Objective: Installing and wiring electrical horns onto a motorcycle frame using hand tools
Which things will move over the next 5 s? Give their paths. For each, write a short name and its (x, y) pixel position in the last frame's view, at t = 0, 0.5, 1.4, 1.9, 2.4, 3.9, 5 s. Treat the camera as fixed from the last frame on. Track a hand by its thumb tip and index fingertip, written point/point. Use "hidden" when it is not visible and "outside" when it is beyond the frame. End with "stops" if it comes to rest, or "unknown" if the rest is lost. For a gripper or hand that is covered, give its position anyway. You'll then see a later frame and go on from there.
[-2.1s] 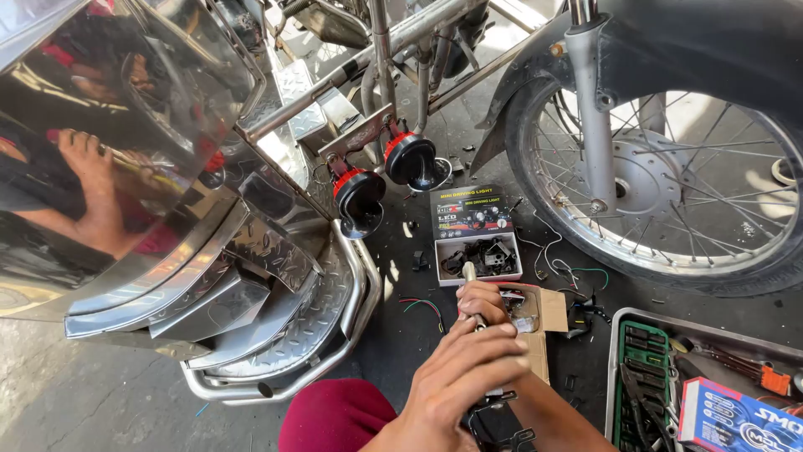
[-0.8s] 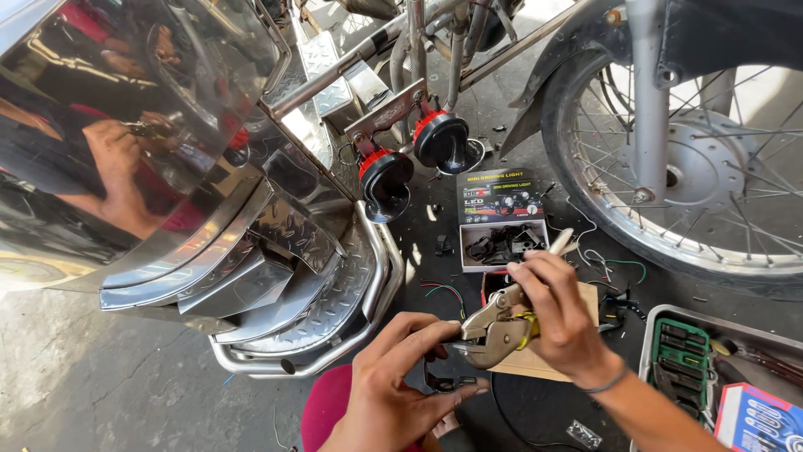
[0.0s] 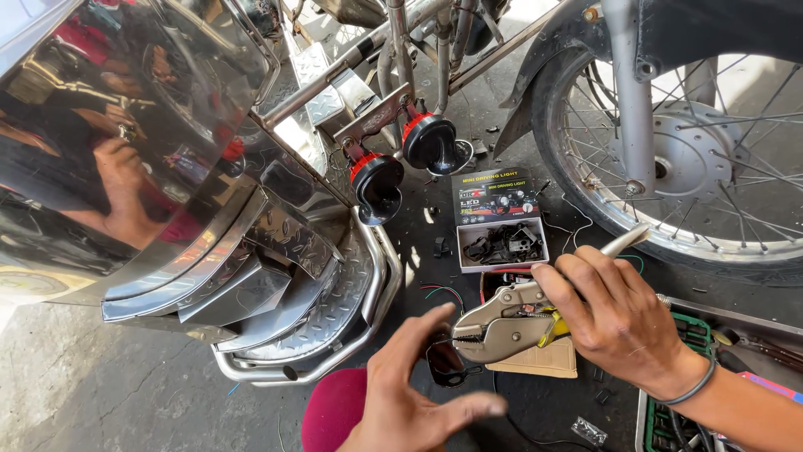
locking pliers with yellow tape: (533, 311) (567, 333) (559, 353) (566, 344) (570, 336) (530, 321) (481, 281)
black metal U-shaped bracket: (442, 358) (474, 382) (469, 408) (474, 389) (455, 367) (485, 274) (485, 216)
left hand: (502, 409)/(451, 307) (493, 387)/(502, 361) (496, 420)/(494, 418) (496, 400)/(504, 379) (479, 383)/(482, 350) (497, 382)/(410, 269) (501, 364)/(468, 286)
right hand: (565, 282)/(539, 262) (591, 304)/(573, 293) (574, 320)/(558, 317) (586, 323)/(561, 301) (624, 307)/(567, 284) (531, 347)/(508, 303) (452, 299)/(452, 291)

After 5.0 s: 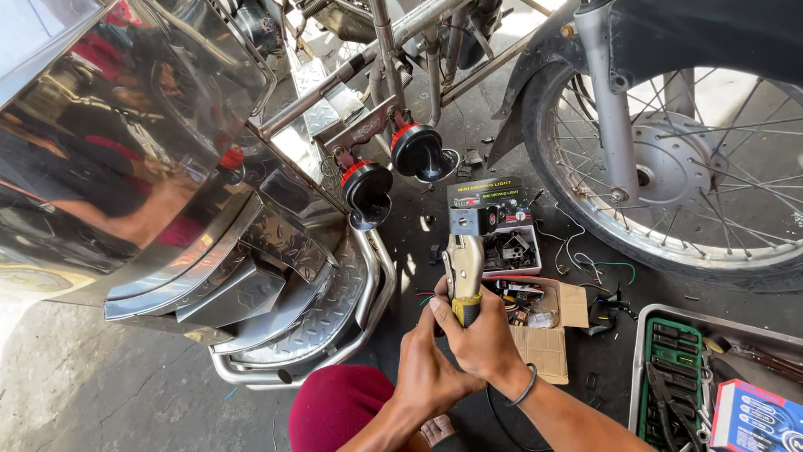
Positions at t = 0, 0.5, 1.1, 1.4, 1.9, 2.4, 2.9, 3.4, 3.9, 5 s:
locking pliers with yellow tape: (465, 284) (451, 312) (446, 322) (447, 323) (480, 311) (469, 311) (458, 304) (461, 330) (463, 339) (477, 334)
black metal U-shaped bracket: (469, 221) (425, 274) (409, 274) (409, 279) (479, 264) (483, 269) (461, 258) (439, 322) (446, 336) (485, 311)
left hand: (483, 364)/(453, 289) (412, 300)/(405, 256) (400, 294)/(396, 269) (393, 297)/(397, 270) (457, 399)/(418, 268) (488, 364)/(460, 293) (473, 350)/(448, 282) (412, 331)/(406, 296) (407, 337)/(411, 314) (473, 347)/(464, 301)
right hand: (438, 301)/(438, 294) (449, 327)/(446, 299) (449, 349)/(441, 301) (451, 350)/(440, 302) (451, 325)/(450, 303) (433, 321)/(433, 303) (425, 315)/(422, 309) (457, 341)/(456, 305) (447, 337)/(450, 310) (438, 335)/(440, 322)

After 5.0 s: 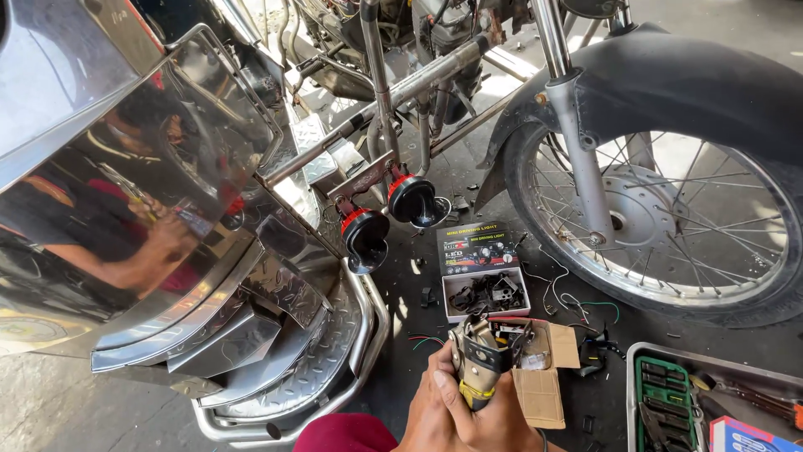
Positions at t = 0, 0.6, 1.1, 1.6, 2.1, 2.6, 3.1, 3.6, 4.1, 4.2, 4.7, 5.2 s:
locking pliers with yellow tape: (478, 374) (460, 354) (456, 370) (493, 354) (454, 376) (452, 351) (453, 368) (455, 372) (476, 378) (469, 381) (460, 383) (458, 356)
black metal U-shaped bracket: (484, 350) (446, 324) (443, 355) (508, 331) (464, 373) (435, 332) (438, 356) (443, 366) (490, 396) (480, 399) (469, 401) (439, 362)
left hand: (475, 388)/(463, 341) (431, 349)/(391, 288) (420, 369)/(416, 331) (475, 398)/(444, 322) (505, 376)/(508, 343) (431, 363)/(415, 300) (413, 366)/(406, 335) (412, 370)/(413, 340) (473, 386)/(471, 343) (461, 383)/(472, 358) (455, 381)/(461, 364) (444, 413)/(409, 299)
right hand: (440, 377)/(441, 363) (445, 357)/(452, 354) (445, 376)/(443, 337) (459, 359)/(457, 333) (428, 379)/(428, 362) (443, 356)/(445, 348) (443, 377)/(441, 340) (445, 379)/(442, 352) (436, 384)/(444, 356) (431, 384)/(437, 358) (428, 379)/(428, 366) (450, 358)/(448, 328)

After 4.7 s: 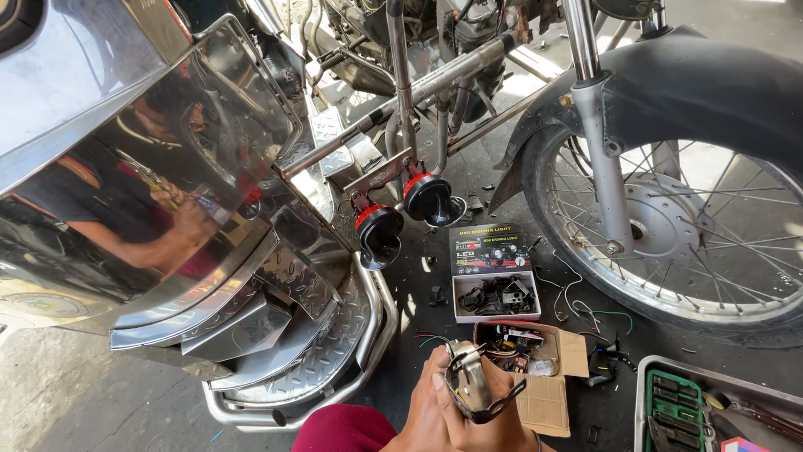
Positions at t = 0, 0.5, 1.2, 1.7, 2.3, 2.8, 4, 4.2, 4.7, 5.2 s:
locking pliers with yellow tape: (470, 383) (468, 356) (474, 374) (475, 375) (489, 377) (491, 388) (478, 418) (472, 424) (478, 413) (482, 400)
black metal U-shaped bracket: (479, 402) (449, 361) (468, 427) (391, 378) (383, 400) (395, 430) outside outside outside outside
left hand: (464, 381)/(471, 364) (454, 413)/(424, 296) (429, 438)/(451, 393) (382, 366)/(396, 344) (382, 386)/(393, 367) (399, 433)/(415, 386) outside/(401, 430) outside/(410, 427) outside/(420, 426) outside/(419, 419)
right hand: (438, 378)/(439, 364) (461, 358)/(461, 328) (467, 385)/(461, 340) (489, 388)/(472, 335) (519, 385)/(492, 334) (519, 371)/(496, 341) (508, 389)/(476, 364) (507, 390)/(471, 367) (513, 379)/(475, 360) (506, 379)/(474, 353)

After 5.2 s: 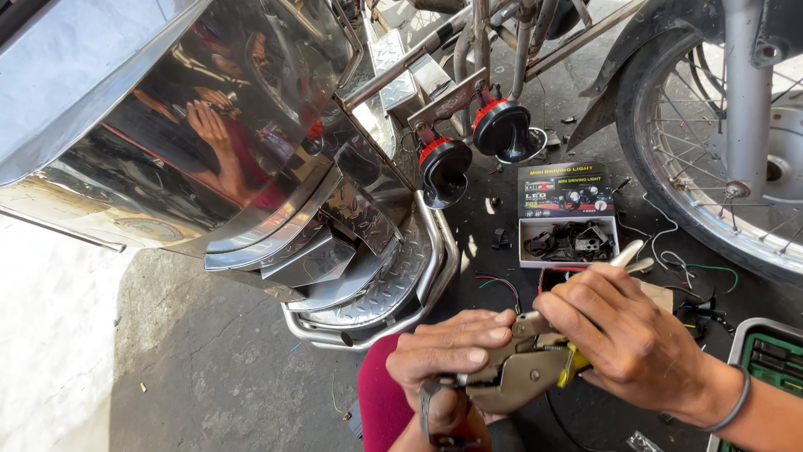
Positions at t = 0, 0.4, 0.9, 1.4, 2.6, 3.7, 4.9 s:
locking pliers with yellow tape: (550, 349) (553, 325) (534, 340) (522, 346) (565, 308) (559, 321) (575, 323)
black metal U-shaped bracket: (438, 409) (467, 345) (493, 342) (498, 356) (624, 303) (557, 381) (598, 415)
left hand: (450, 391)/(484, 362) (444, 329)/(468, 310) (468, 329)/(475, 307) (479, 359)/(478, 323) (546, 328)/(542, 289) (521, 361)/(534, 287) (549, 381)/(579, 343)
right hand: (578, 331)/(545, 301) (560, 335)/(555, 290) (556, 366)/(525, 309) (521, 346)/(508, 317) (521, 306)/(517, 300) (545, 302)/(540, 288) (557, 295)/(557, 292)

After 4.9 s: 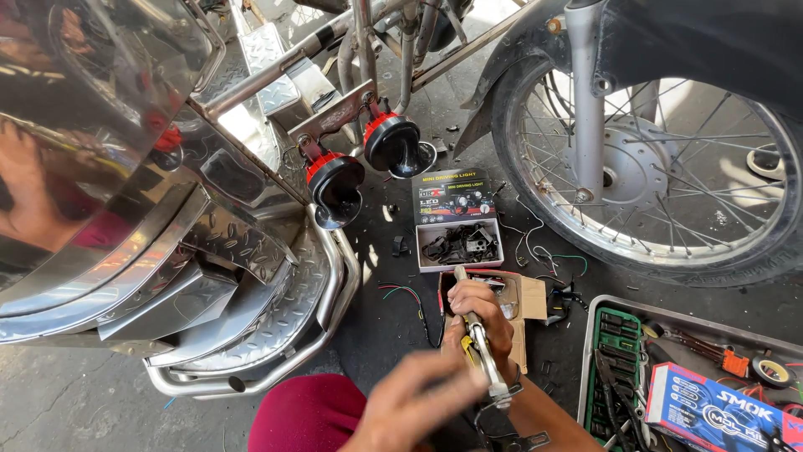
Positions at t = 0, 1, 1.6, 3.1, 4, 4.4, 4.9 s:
locking pliers with yellow tape: (478, 342) (453, 387) (489, 324) (476, 361) (452, 388) (453, 385) (468, 344)
black metal U-shaped bracket: (506, 433) outside (520, 390) (497, 446) outside outside (471, 422)
left hand: (462, 423)/(486, 375) (444, 328)/(431, 324) (451, 405)/(420, 302) (450, 343)/(436, 275) (437, 331)/(429, 327) (441, 327)/(431, 327) outside/(458, 357)
right hand: (460, 315)/(459, 311) (432, 359)/(428, 362) (464, 305)/(459, 299) (453, 336)/(449, 330) (431, 359)/(427, 362) (429, 356)/(425, 358) (444, 314)/(447, 312)

